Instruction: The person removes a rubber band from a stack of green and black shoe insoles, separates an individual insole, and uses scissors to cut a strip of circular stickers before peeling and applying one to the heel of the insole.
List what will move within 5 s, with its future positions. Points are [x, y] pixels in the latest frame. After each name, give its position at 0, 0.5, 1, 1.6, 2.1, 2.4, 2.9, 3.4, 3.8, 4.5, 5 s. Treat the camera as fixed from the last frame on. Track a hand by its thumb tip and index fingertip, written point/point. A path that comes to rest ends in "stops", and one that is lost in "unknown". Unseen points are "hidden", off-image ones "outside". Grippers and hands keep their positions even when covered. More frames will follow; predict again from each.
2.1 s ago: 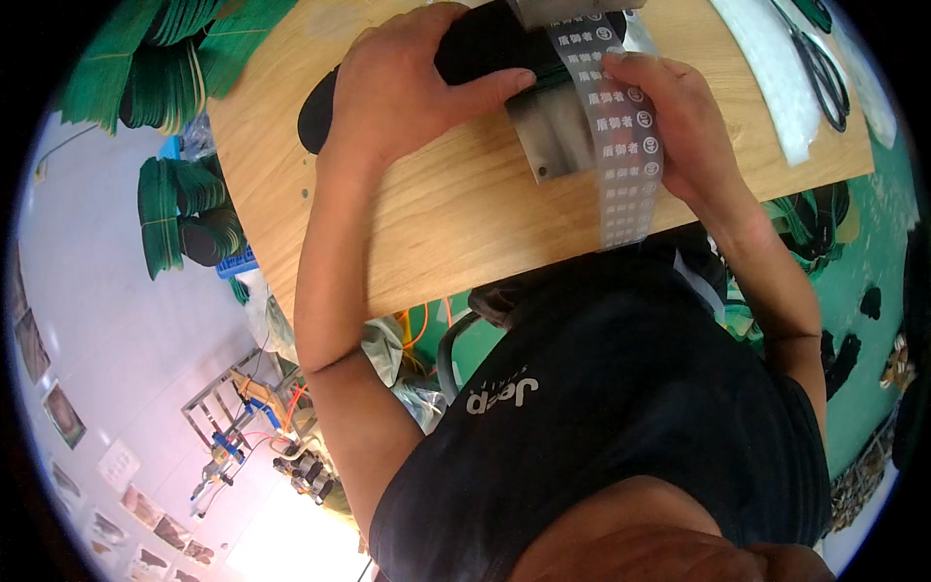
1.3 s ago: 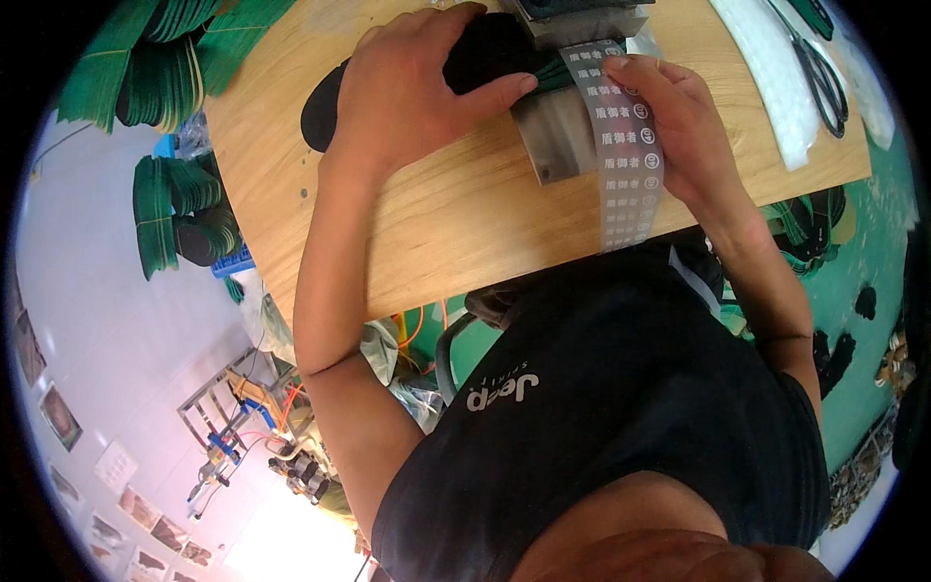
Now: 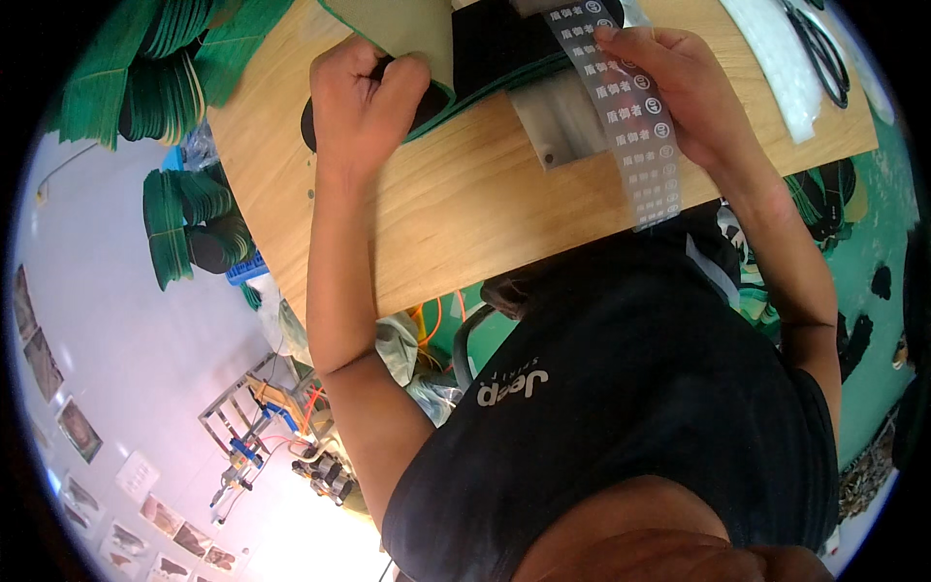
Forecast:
stack of green and black insoles: [454, 70] [475, 64] [478, 44] [448, 65] [448, 69] [452, 67] [475, 52] [449, 61] [447, 73] [450, 67] [461, 56]
clear strip of white logo stickers: [631, 111] [623, 119] [617, 105] [630, 105] [622, 111] [622, 105] [615, 117] [648, 102] [611, 113] [612, 121] [629, 115]
left hand: [408, 62]/[405, 64] [466, 63]/[439, 22] [517, 77]/outside [391, 42]/[393, 3] [395, 5]/outside [411, 16]/[406, 5] [513, 81]/[472, 36] [403, 32]/[402, 11] [430, 21]/[420, 0] [430, 30]/[427, 20] [510, 67]/outside
right hand: [606, 38]/[597, 62] [602, 41]/[592, 61] [610, 43]/[601, 68] [629, 30]/[615, 45] [607, 36]/[603, 61] [606, 34]/[602, 57] [614, 43]/[609, 66] [663, 24]/[650, 39] [598, 34]/[610, 65] [595, 31]/[607, 60] [634, 43]/[629, 68]

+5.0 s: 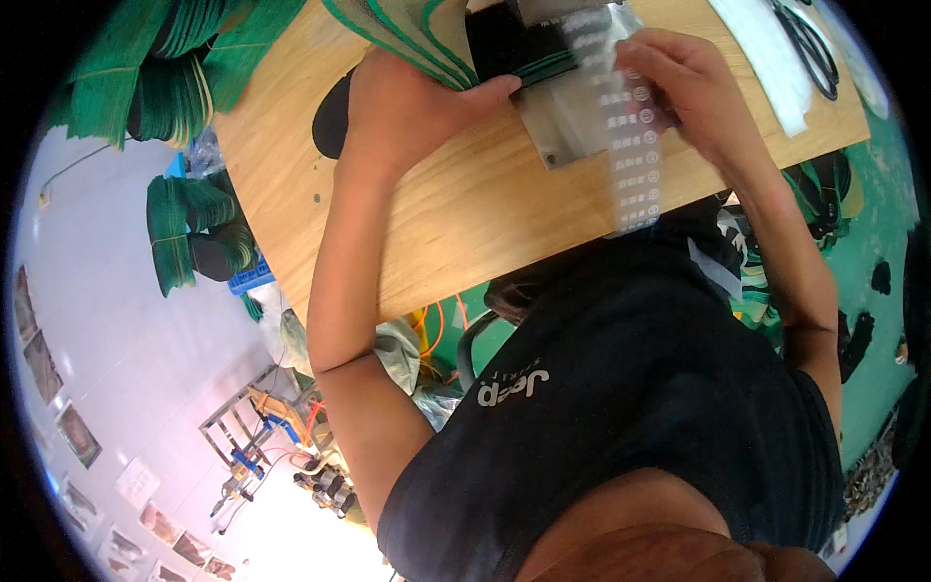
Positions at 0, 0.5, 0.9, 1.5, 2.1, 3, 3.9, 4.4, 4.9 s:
stack of green and black insoles: [465, 61] [431, 76] [434, 78] [465, 60] [472, 58] [432, 82] [468, 59] [425, 82] [419, 78]
clear strip of white logo stickers: [627, 116] [612, 110] [613, 113] [616, 126] [619, 113] [611, 112] [613, 128] [610, 154] [608, 121]
left hand: [512, 71]/[474, 5] [384, 53]/[363, 29] [376, 54]/[348, 33] [493, 81]/[450, 46] [495, 79]/[457, 25] [377, 59]/[345, 25] [496, 86]/[458, 38] [385, 58]/[362, 35] [395, 64]/[370, 41]
right hand: [630, 47]/[625, 72] [596, 40]/[605, 67] [602, 35]/[615, 72] [599, 46]/[609, 75] [624, 51]/[622, 75] [602, 41]/[606, 68] [601, 51]/[607, 77] [606, 36]/[608, 63] [589, 45]/[609, 75]

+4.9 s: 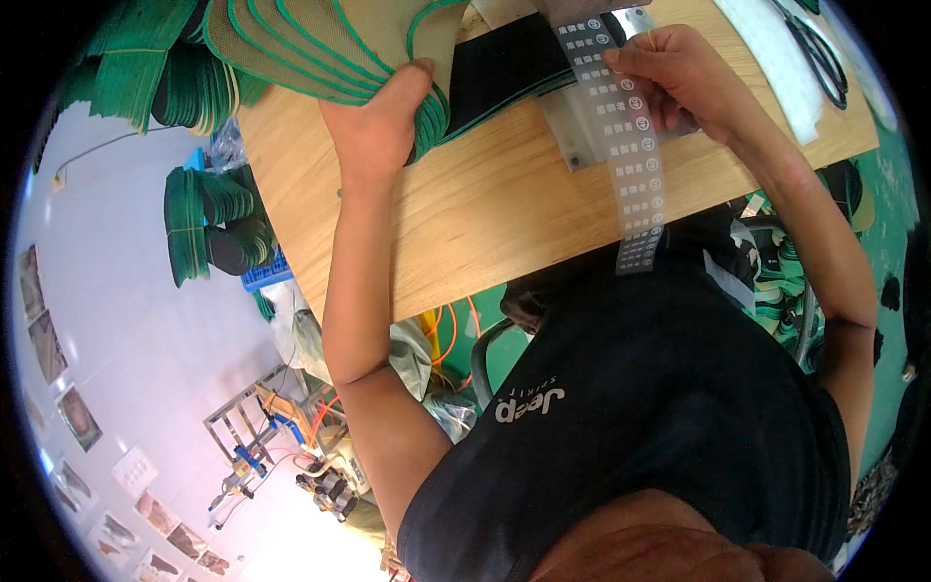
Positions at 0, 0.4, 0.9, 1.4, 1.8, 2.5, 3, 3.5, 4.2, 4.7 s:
stack of green and black insoles: [448, 79] [456, 85] [496, 67] [474, 60] [447, 83] [453, 85] [456, 84] [491, 71] [491, 70] [458, 59]
clear strip of white logo stickers: [628, 128] [634, 131] [640, 138] [674, 130] [656, 135] [641, 134] [638, 135] [639, 145] [664, 138] [639, 143]
left hand: [426, 63]/[401, 41] [415, 69]/[392, 43] [511, 88]/[474, 29] [470, 73]/[443, 50] [406, 62]/[382, 42] [419, 66]/[381, 31] [424, 72]/[391, 38] [503, 91]/[457, 20] [519, 101]/[484, 55] [448, 72]/[431, 51]
right hand: [610, 53]/[629, 83] [621, 62]/[635, 88] [622, 64]/[629, 85] [672, 43]/[659, 58] [650, 61]/[663, 91] [622, 62]/[632, 87] [624, 66]/[632, 91] [621, 66]/[634, 94] [669, 42]/[667, 68] [640, 36]/[635, 60]

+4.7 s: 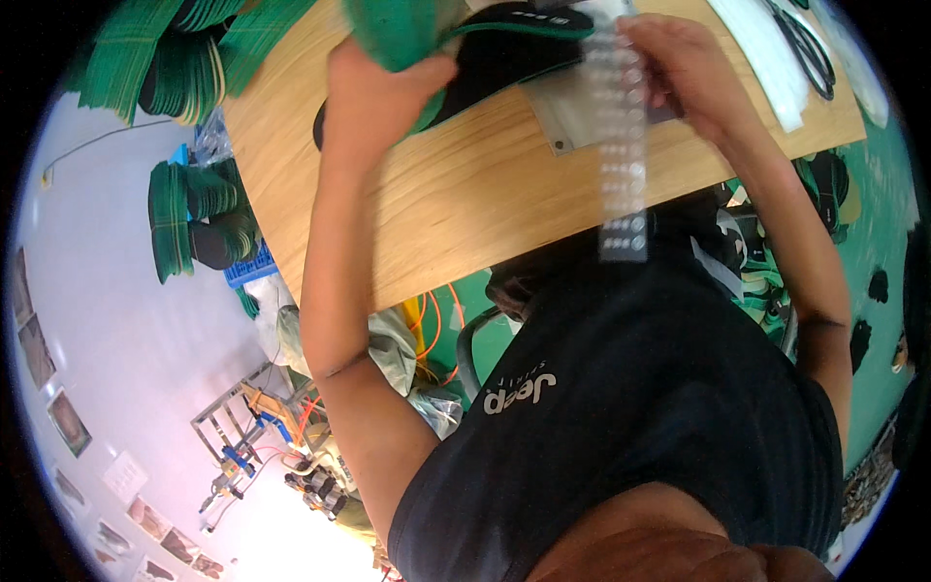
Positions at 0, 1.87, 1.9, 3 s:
stack of green and black insoles: [444, 47] [429, 46] [421, 49] [408, 74]
left hand: [433, 58]/[417, 39] [444, 66]/[395, 8] [430, 65]/[385, 14] [396, 71]/[362, 35]
right hand: [624, 25]/[619, 48] [638, 36]/[644, 63] [626, 39]/[632, 65] [609, 53]/[626, 81]

